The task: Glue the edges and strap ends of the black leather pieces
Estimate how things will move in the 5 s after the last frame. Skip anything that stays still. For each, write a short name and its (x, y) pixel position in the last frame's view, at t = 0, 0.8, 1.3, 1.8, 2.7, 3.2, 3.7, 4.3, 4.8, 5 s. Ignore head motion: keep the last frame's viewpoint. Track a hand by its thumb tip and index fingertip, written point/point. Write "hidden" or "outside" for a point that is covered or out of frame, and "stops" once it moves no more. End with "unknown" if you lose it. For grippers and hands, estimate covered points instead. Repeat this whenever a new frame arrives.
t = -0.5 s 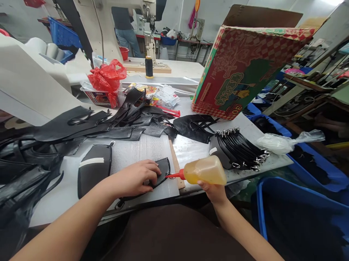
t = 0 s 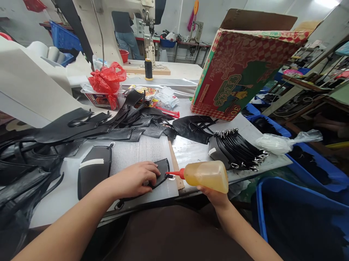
glue bottle with red nozzle: (205, 175) (231, 159) (295, 187) (314, 192) (285, 191) (242, 181) (239, 179) (238, 177) (240, 182) (238, 187)
black leather piece with buckles: (146, 180) (144, 175) (120, 168) (116, 159) stops
black leather piece with buckles: hidden hidden hidden (222, 152) (195, 162) (188, 162) stops
left hand: (150, 188)/(152, 190) (147, 176)/(157, 177) (126, 154)/(132, 148) (217, 151)/(220, 144) (197, 165)/(201, 157) (191, 170)/(195, 162) stops
right hand: (195, 186)/(200, 169) (231, 161)/(222, 154) (312, 195)/(284, 175) (340, 201)/(300, 182) (295, 196)/(275, 185) (235, 183)/(235, 177) (232, 182)/(234, 175) (230, 178)/(232, 172) (233, 183)/(234, 178) (230, 188)/(232, 183)

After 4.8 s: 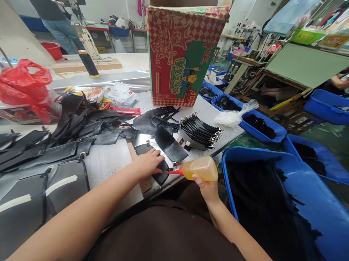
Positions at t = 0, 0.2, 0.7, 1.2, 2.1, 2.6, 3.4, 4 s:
glue bottle with red nozzle: (199, 170) (198, 175) (198, 174) (200, 175) (176, 161) (159, 158) (170, 161) (171, 169)
black leather piece with buckles: (154, 164) (155, 163) (154, 164) (153, 164) (115, 201) (110, 205) stops
left hand: (159, 172)/(162, 162) (159, 172)/(162, 162) (159, 172)/(162, 163) (156, 163)/(163, 156) (101, 215)/(123, 211) (96, 216)/(121, 213) stops
right hand: (192, 173)/(194, 167) (191, 179)/(193, 172) (192, 180)/(195, 172) (189, 181)/(202, 165) (171, 168)/(171, 155) (152, 168)/(161, 152) (167, 167)/(167, 160) (168, 176)/(167, 164)

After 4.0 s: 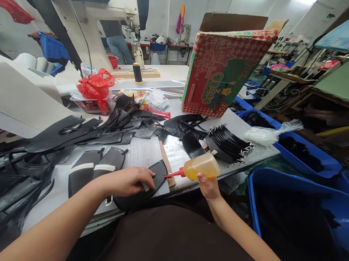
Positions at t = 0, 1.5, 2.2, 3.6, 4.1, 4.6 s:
glue bottle with red nozzle: (200, 167) (189, 160) (237, 166) hidden hidden (248, 176)
black leather piece with buckles: (82, 172) (82, 172) (82, 172) (68, 180) (69, 167) (69, 167)
black leather piece with buckles: (107, 167) (107, 167) (107, 167) (107, 167) (110, 175) (94, 165)
black leather piece with buckles: (142, 186) (141, 186) (137, 172) (119, 158) stops
left hand: (137, 188)/(154, 192) (135, 188)/(153, 193) (133, 167)/(144, 164) (43, 180)/(40, 169) (109, 180)/(114, 171) (117, 167)/(118, 159)
right hand: (198, 172)/(195, 162) (184, 169)/(189, 156) (239, 170)/(229, 156) unknown

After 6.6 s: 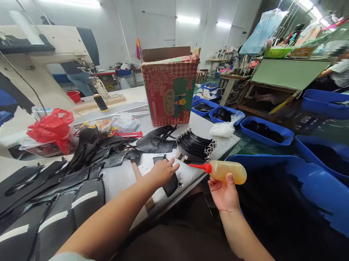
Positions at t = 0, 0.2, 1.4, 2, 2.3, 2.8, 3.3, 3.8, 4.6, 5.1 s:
glue bottle with red nozzle: (226, 172) (229, 174) (200, 171) (200, 172) (202, 177) (201, 182) (207, 181) (223, 169) (214, 164) (213, 163)
black leather piece with buckles: (166, 175) (169, 174) (161, 176) (160, 176) (161, 176) (161, 176) (164, 179) (175, 185) (174, 174) (175, 173)
left hand: (168, 172)/(175, 167) (170, 176)/(173, 169) (169, 187)/(164, 174) (169, 188)/(164, 175) (169, 188)/(164, 174) (169, 188)/(164, 174) (166, 189)/(169, 175) (176, 188)/(184, 187) (169, 177)/(176, 183) (168, 177)/(176, 183)
right hand: (230, 173)/(221, 168) (228, 176)/(225, 169) (193, 176)/(197, 169) (194, 176)/(198, 169) (196, 181)/(200, 174) (195, 187)/(198, 180) (201, 185)/(204, 175) (217, 171)/(219, 166) (207, 166)/(212, 159) (207, 165)/(211, 159)

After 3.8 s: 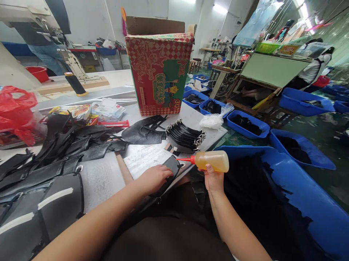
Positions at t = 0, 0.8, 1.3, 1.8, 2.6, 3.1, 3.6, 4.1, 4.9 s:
glue bottle with red nozzle: (210, 161) (202, 156) (201, 156) (204, 163) (201, 170) (204, 163) (200, 169) (224, 170) (231, 168)
black leather piece with buckles: (162, 178) (162, 167) (162, 167) (162, 167) (162, 167) (162, 167) (161, 168) (145, 158) (141, 147)
left hand: (164, 181)/(172, 179) (156, 170)/(164, 176) (155, 170)/(164, 176) unknown
right hand: (205, 163)/(207, 158) (196, 159)/(200, 152) (195, 158)/(200, 152) (198, 165)/(201, 159) (195, 173)/(198, 166) (198, 166)/(201, 159) (194, 174)/(198, 167) (224, 172)/(217, 164) (234, 169)/(226, 164)

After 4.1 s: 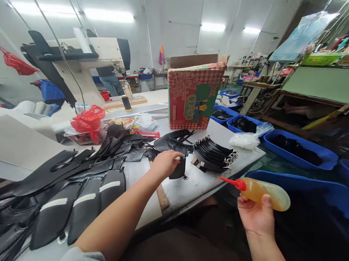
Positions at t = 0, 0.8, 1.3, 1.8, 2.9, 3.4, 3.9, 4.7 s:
glue bottle with red nozzle: (263, 194) (273, 193) (283, 197) (256, 189) (194, 187) (187, 187) (187, 184) (181, 200)
black leather piece with buckles: (176, 165) (172, 154) stops
black leather piece with buckles: hidden (208, 160) (208, 162) (173, 195) (143, 189) stops
left hand: (177, 161)/(182, 157) (196, 157)/(197, 154) (198, 164)/(200, 166) (173, 187)/(174, 188) (144, 201)/(151, 188) (144, 205)/(151, 190) stops
right hand: (265, 194)/(254, 186) (277, 195)/(266, 188) (291, 200)/(274, 190) (261, 192)/(248, 183) (188, 196)/(190, 185) (180, 194)/(183, 185) (181, 190)/(185, 181) (175, 211)/(177, 199)

